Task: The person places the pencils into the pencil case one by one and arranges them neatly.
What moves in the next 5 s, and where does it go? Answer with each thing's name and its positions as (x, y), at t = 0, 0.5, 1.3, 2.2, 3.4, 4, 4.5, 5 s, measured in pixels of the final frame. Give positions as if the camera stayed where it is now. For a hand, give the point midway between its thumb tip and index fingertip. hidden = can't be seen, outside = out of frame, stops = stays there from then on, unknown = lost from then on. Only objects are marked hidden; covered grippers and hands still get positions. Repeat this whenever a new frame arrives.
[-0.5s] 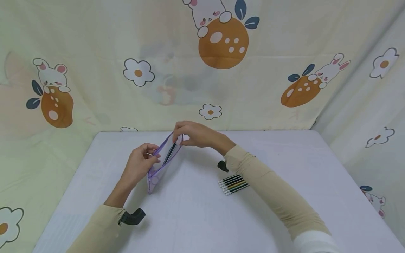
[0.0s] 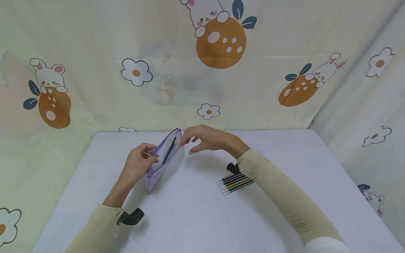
dark pencil with white eraser: (237, 174) (237, 174) (237, 174) (239, 172) (238, 167) (238, 162) (230, 154) (218, 150)
right hand: (192, 150) (211, 156) (243, 165) (249, 167) (250, 163) (252, 157) (244, 151) (234, 145)

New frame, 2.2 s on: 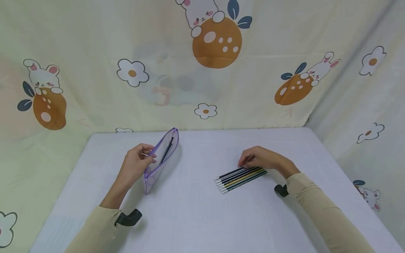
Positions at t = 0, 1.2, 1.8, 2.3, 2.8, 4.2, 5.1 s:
dark pencil with white eraser: (235, 171) (235, 166) (235, 161) (227, 153) (215, 149) (188, 143) (169, 149)
right hand: (247, 165) (248, 162) (249, 156) (241, 150) (231, 144) (205, 136) (186, 138)

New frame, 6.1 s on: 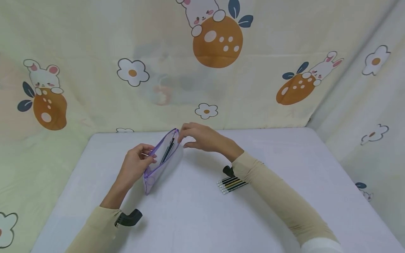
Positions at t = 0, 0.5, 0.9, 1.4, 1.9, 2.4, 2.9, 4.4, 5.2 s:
dark pencil with white eraser: (233, 177) (233, 177) (233, 177) (237, 173) (234, 170) (233, 167) (229, 163) (179, 147) (164, 154)
right hand: (190, 146) (218, 161) (240, 168) (247, 169) (247, 168) (245, 161) (241, 157) (195, 138) (179, 144)

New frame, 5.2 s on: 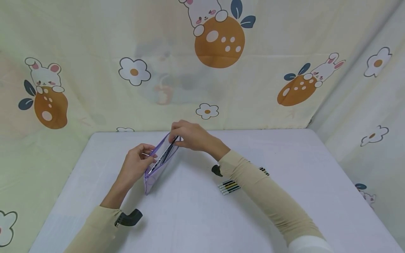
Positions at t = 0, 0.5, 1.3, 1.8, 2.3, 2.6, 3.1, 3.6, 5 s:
dark pencil with white eraser: (230, 181) (230, 181) (230, 181) (230, 181) (230, 181) (230, 181) (241, 174) (240, 174) (235, 166)
right hand: (180, 144) (178, 141) (191, 143) (219, 157) (238, 165) (245, 169) (248, 171) (254, 170) (250, 160)

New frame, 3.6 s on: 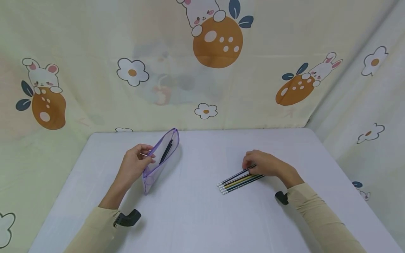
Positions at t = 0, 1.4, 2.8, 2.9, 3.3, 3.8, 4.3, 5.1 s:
dark pencil with white eraser: (238, 174) (233, 166) (191, 148) (188, 148) (178, 147) (170, 149) (165, 153) (166, 152)
right hand: (253, 169) (249, 159) (209, 142) (206, 141) (196, 139) (188, 138) (181, 143) (185, 145)

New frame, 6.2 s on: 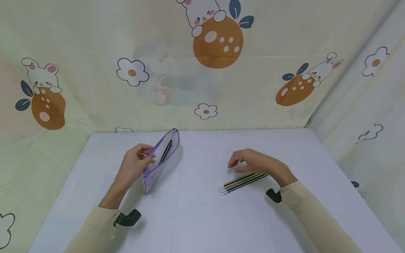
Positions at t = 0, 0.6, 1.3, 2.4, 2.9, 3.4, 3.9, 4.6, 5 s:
dark pencil with white eraser: (240, 179) (238, 177) (238, 176) (226, 158) (209, 153) (194, 150) (180, 147) (168, 150) (168, 149)
right hand: (238, 169) (248, 172) (254, 170) (242, 154) (227, 146) (212, 141) (198, 138) (185, 139) (181, 142)

